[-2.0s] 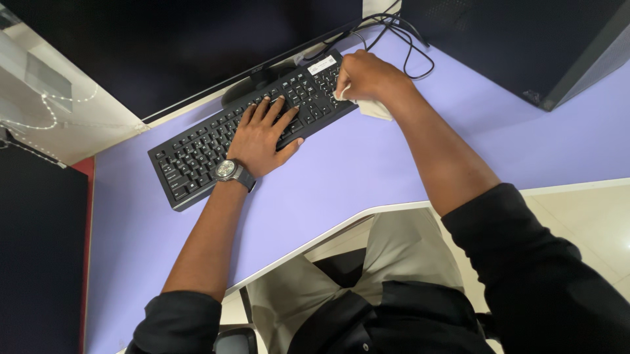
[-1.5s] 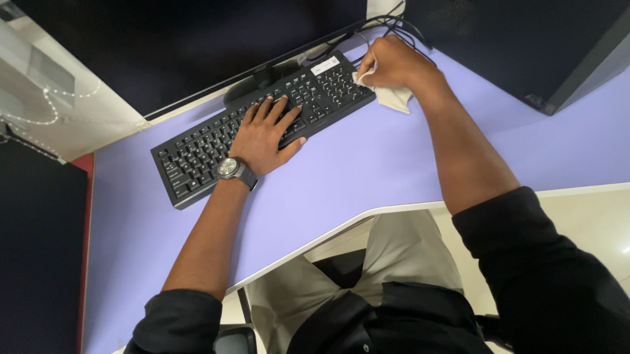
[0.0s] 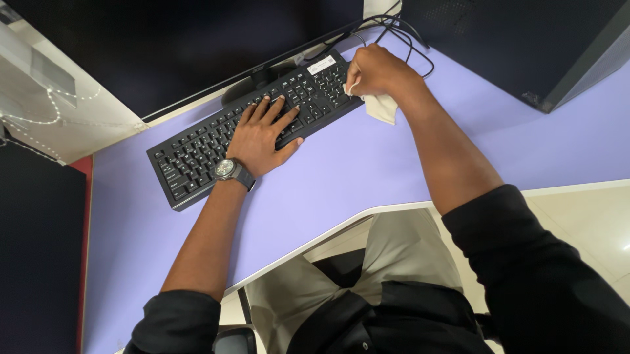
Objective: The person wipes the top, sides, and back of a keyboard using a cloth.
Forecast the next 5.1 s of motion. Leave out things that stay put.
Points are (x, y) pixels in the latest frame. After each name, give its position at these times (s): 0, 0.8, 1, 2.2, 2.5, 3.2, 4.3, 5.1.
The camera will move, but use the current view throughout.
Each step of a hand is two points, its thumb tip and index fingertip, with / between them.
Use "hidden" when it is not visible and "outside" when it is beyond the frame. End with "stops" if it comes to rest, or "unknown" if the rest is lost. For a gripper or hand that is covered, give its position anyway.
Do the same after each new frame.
black keyboard: (255, 130) (255, 130) (255, 130) (255, 130) (255, 130) (263, 118) (291, 116) (289, 97)
white cloth: (378, 105) (381, 111) (392, 101) (352, 65) (334, 57) (367, 72) (359, 48) (382, 15)
left hand: (300, 140)/(295, 108) (300, 140)/(295, 108) (301, 139)/(295, 108) (299, 139)/(294, 107) (300, 138)/(293, 108) (183, 124)/(148, 127) (176, 115)/(188, 132) (153, 114)/(177, 128)
right hand: (356, 92)/(349, 87) (359, 99)/(353, 93) (375, 85)/(367, 78) (351, 68)/(345, 63) (345, 65)/(331, 58) (335, 80)/(312, 73) (368, 45)/(358, 45) (389, 15)/(378, 12)

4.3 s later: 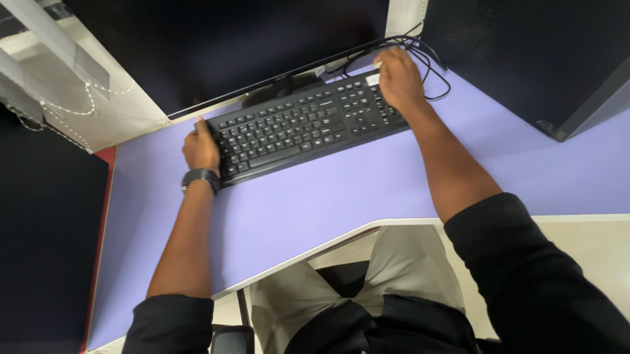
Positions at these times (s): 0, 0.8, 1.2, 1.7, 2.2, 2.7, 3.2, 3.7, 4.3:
black keyboard: (306, 126) (307, 108) (306, 106) (304, 107) (306, 106) (302, 105) (297, 107) stops
white cloth: (378, 65) (403, 36) (347, 57) (383, 40) (398, 33) (362, 37) (308, 65) (276, 94) (237, 86)
left hand: (197, 116)/(206, 133) (177, 114)/(198, 129) (171, 112)/(203, 124) (179, 112)/(205, 124) (176, 110)/(202, 123) (174, 106)/(201, 123) (176, 104)/(194, 129) (176, 103)/(199, 122) (175, 103)/(194, 131)
right hand: (388, 63)/(377, 62) (410, 36)/(399, 32) (357, 57)/(344, 50) (392, 37)/(384, 37) (408, 36)/(400, 24) (362, 38)/(361, 32) (316, 65)/(311, 59) (212, 91)/(221, 94) (242, 81)/(243, 82)

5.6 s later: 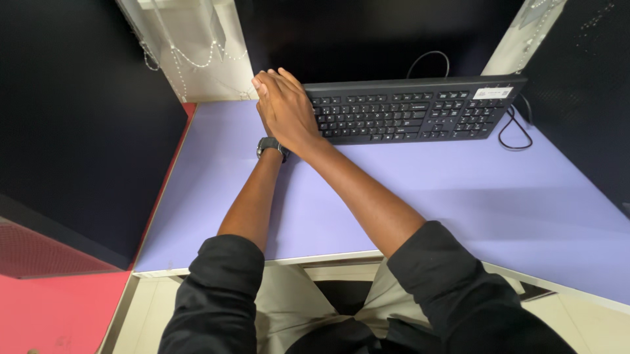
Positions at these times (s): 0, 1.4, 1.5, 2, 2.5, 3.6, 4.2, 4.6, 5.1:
black keyboard: (394, 112) (385, 110) (385, 110) (384, 111) stops
white cloth: (259, 87) (424, 85) (425, 85) (356, 90) (264, 91) (272, 102) (295, 100) (359, 99) (422, 96)
left hand: (289, 88)/(287, 96) (259, 82)/(272, 112) (258, 81)/(270, 112) (255, 81)/(272, 109) (245, 85)/(274, 94) (247, 81)/(277, 94) (266, 79)/(272, 109) stops
right hand: (260, 81)/(259, 79) (427, 76)/(426, 75) (431, 74)/(427, 75) (359, 79)/(353, 80) (271, 87)/(274, 95) (260, 91)/(267, 95) (292, 94)/(291, 81) (354, 86)/(355, 85) (423, 81)/(418, 76)

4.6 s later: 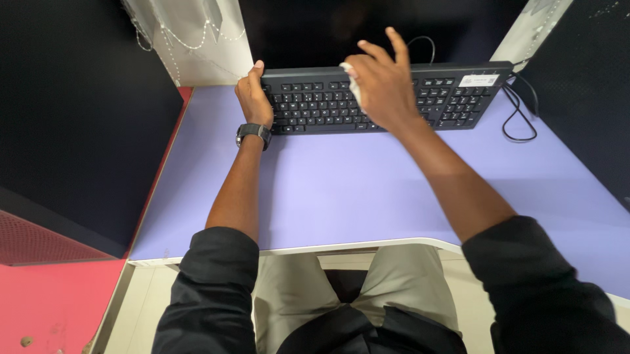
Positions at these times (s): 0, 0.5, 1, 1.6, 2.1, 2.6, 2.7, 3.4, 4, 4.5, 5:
white cloth: (352, 83) (419, 80) (366, 82) (275, 75) (262, 80) (346, 79) (358, 79) (411, 81) (271, 79) (305, 80) (437, 64)
left hand: (255, 61)/(258, 93) (255, 61)/(256, 91) (252, 60)/(259, 90) (241, 61)/(266, 80) (242, 61)/(265, 83) (257, 62)/(257, 91) (256, 62)/(256, 92) (255, 61)/(257, 93) (254, 64)/(265, 87) stops
right hand: (348, 68)/(349, 67) (420, 63)/(416, 58) (368, 60)/(364, 66) (274, 72)/(276, 68) (267, 75)/(269, 79) (340, 68)/(343, 71) (353, 66)/(355, 69) (410, 57)/(408, 64) (273, 77)/(273, 71) (305, 80)/(301, 62) (454, 70)/(447, 54)

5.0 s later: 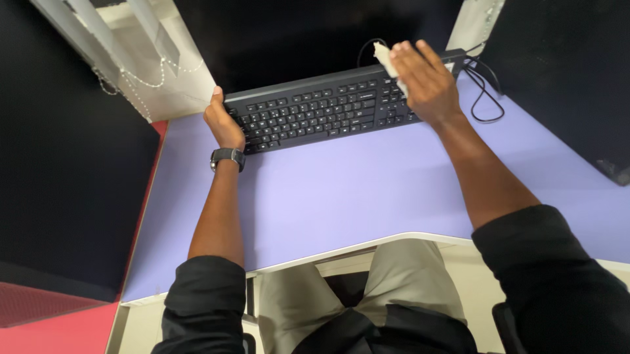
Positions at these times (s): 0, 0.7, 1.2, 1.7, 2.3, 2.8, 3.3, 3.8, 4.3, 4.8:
white cloth: (388, 63) (400, 60) (397, 73) (434, 52) (434, 49) (449, 43) (254, 92) (252, 102) (261, 104) (223, 105)
left hand: (214, 88)/(230, 113) (214, 88)/(232, 110) (212, 90)/(230, 111) (214, 90)/(232, 112) (213, 91)/(231, 112) (214, 91)/(229, 112) (210, 89)/(228, 110) (233, 83)/(229, 85) (254, 89)/(248, 78) (205, 87)/(216, 102)
right hand: (405, 66)/(395, 53) (409, 52)/(401, 45) (404, 54)/(396, 56) (451, 48)/(440, 46) (446, 54)/(444, 35) (465, 30)/(470, 15) (257, 85)/(253, 77) (245, 102)/(240, 67) (261, 81)/(287, 94) (268, 78)/(292, 99)

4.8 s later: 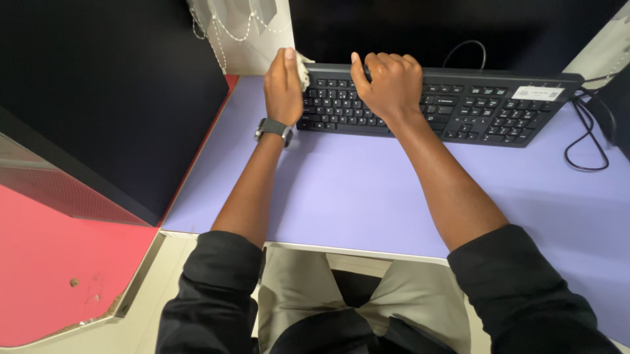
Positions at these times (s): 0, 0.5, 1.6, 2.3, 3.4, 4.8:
white cloth: (302, 72) (299, 88) (300, 102) (299, 99) (300, 119) (295, 130)
left hand: (291, 49)/(296, 67) (296, 74)/(306, 69) (303, 93)/(304, 89) (303, 87)/(305, 90) (305, 109)/(303, 109) (301, 126)/(299, 119)
right hand: (358, 55)/(376, 84) (342, 60)/(358, 80) (344, 61)/(359, 79) (341, 60)/(358, 79) (339, 65)/(360, 82) (333, 66)/(352, 80)

